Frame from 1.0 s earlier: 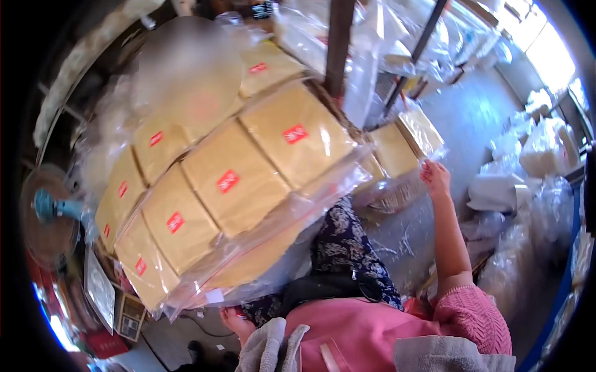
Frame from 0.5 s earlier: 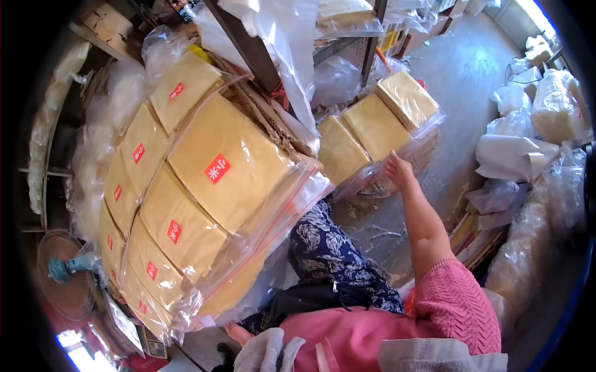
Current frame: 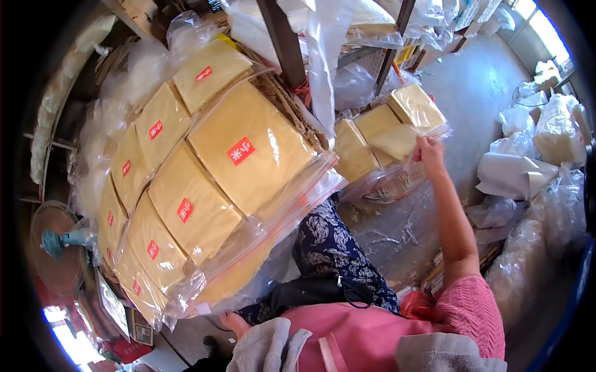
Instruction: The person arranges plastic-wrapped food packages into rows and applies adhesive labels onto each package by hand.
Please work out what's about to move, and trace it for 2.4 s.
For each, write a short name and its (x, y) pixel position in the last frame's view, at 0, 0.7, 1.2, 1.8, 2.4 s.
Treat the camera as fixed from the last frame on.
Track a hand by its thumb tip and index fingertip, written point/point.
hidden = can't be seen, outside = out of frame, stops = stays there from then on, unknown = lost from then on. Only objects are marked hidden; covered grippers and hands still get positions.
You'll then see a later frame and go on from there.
yellow food package in clear zip bag: (395, 142) (157, 85) (203, 71) stops
yellow food package in clear zip bag: (353, 152) hidden hidden (354, 150) (378, 234)
right hand: (418, 137)/(418, 149) (121, 48)/(129, 78) (194, 114)/(203, 124) (358, 174)/(357, 185) (416, 183)/(431, 210)

